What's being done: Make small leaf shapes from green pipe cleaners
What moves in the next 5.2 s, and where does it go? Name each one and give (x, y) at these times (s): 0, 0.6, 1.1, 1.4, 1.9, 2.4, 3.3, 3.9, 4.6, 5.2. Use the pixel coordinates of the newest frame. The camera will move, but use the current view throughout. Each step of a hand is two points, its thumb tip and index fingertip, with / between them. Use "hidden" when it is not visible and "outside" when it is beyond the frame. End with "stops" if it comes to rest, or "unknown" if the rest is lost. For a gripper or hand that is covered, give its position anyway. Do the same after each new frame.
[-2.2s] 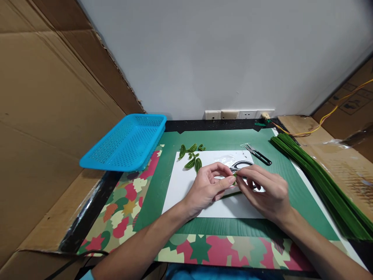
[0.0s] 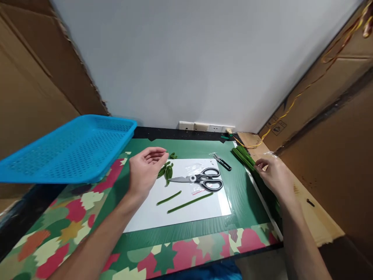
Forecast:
long green pipe cleaner: hidden hidden hidden hidden hidden hidden hidden (266, 170) (274, 169) (214, 161)
long curved green pipe cleaner: hidden hidden hidden hidden hidden hidden hidden hidden (273, 179) (263, 171)
left hand: (170, 154)/(165, 152) (176, 159)/(172, 157) (177, 160)/(175, 159) (176, 160)/(176, 160) (174, 159)/(174, 159) (176, 161)/(176, 161) (178, 165)/(179, 165) (179, 165)/(179, 165) (181, 165)/(180, 166) (199, 185)/(206, 182)
right hand: (257, 166)/(255, 167) (256, 172)/(255, 170) (256, 172)/(259, 173) (255, 172)/(259, 175) (257, 172)/(260, 176) (259, 171)/(259, 174) (264, 170)/(263, 170) (265, 169)/(265, 171) (261, 162)/(261, 166) (210, 153)/(205, 150)

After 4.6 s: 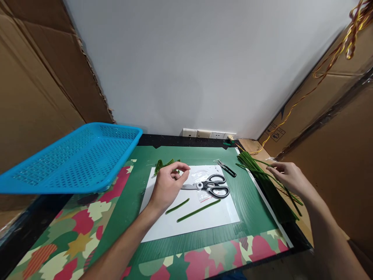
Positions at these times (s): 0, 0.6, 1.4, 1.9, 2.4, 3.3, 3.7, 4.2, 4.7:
long green pipe cleaner: (279, 174) (224, 166) (214, 184) (212, 204) (211, 218) (204, 198) (202, 199) (202, 201) (201, 202)
long curved green pipe cleaner: (279, 184) (266, 175) stops
left hand: (190, 170)/(189, 172) (211, 190)/(215, 188) (196, 170)/(195, 171) (193, 170)/(194, 172) (198, 179)/(200, 180) (186, 164)/(186, 166) (187, 164)/(186, 166) (189, 165)/(188, 166) (189, 167)/(188, 166)
right hand: (266, 167)/(265, 171) (220, 159)/(214, 156) (212, 174)/(205, 170) (205, 199)/(194, 198) (205, 217)/(188, 213) (203, 203)/(202, 207) (201, 202)/(199, 207) (201, 202)/(203, 213) (199, 205)/(202, 214)

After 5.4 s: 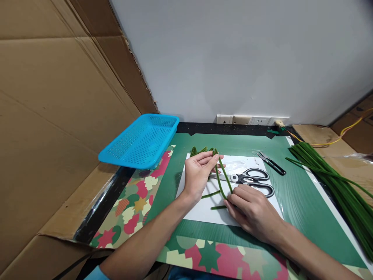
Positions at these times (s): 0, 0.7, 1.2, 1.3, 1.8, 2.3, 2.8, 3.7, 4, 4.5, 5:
long green pipe cleaner: (228, 196) (230, 194) (229, 195) (230, 195) (231, 193) (232, 192) (233, 192) (234, 193) (235, 191) (237, 185) (234, 183)
left hand: (222, 154)/(217, 154) (223, 154)/(221, 156) (224, 155)/(223, 155) (228, 157)/(225, 155) (227, 156)/(225, 160) (225, 156)/(225, 160) (225, 156)/(225, 158) (224, 155)/(226, 161) (220, 153)/(224, 159) (215, 150)/(221, 156) (213, 150)/(220, 155)
right hand: (228, 201)/(233, 211) (230, 198)/(234, 209) (229, 198)/(232, 208) (229, 199)/(232, 208) (230, 198)/(236, 211) (232, 196)/(237, 211) (233, 197)/(239, 213) (233, 198)/(240, 213) (233, 195)/(236, 204) (235, 190)/(237, 191) (235, 191)/(238, 195)

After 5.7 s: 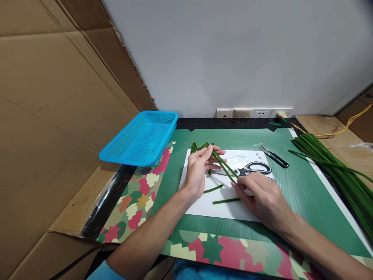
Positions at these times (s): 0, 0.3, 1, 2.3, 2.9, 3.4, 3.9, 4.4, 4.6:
long green pipe cleaner: (233, 176) (231, 174) (229, 173) (227, 168) stops
right hand: (237, 183)/(240, 191) (237, 184)/(238, 192) (235, 187)/(236, 191) (237, 181)/(239, 186) (237, 181)/(240, 185) (240, 180)/(241, 182) (239, 183)/(241, 193) (241, 182)/(244, 193) (241, 182)/(244, 192)

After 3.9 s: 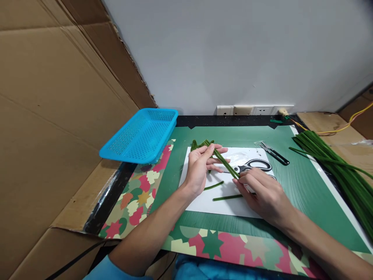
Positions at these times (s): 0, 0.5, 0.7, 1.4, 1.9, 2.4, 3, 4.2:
right hand: (239, 181)/(240, 190) (241, 179)/(243, 190) (241, 179)/(244, 189) (243, 179)/(243, 189) (240, 176)/(240, 173) (240, 177)/(241, 177) (239, 180)/(240, 179) (241, 178)/(242, 181)

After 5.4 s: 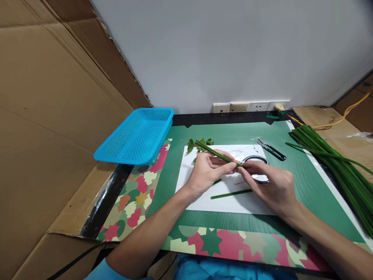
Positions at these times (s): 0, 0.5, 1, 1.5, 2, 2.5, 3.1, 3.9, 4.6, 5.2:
long green pipe cleaner: (219, 155) (221, 154) (233, 150) (258, 156) (259, 150) (254, 150) (256, 154) (249, 145) (245, 145) (232, 141)
left hand: (239, 163)/(233, 160) (228, 153)/(228, 154) (220, 145)/(218, 148) (241, 160)/(240, 166) (238, 158)/(237, 161) (228, 151)/(236, 152) (237, 157)/(239, 157) (229, 150)/(228, 151) (226, 149)/(225, 149) (217, 142)/(216, 143)
right hand: (243, 169)/(242, 169) (247, 168)/(247, 169) (263, 149)/(264, 150) (255, 151)/(246, 156) (279, 139)/(267, 143) (280, 140)/(268, 146) (265, 146)/(257, 146) (270, 142)/(272, 137) (269, 143)/(275, 139) (283, 135)/(287, 123)

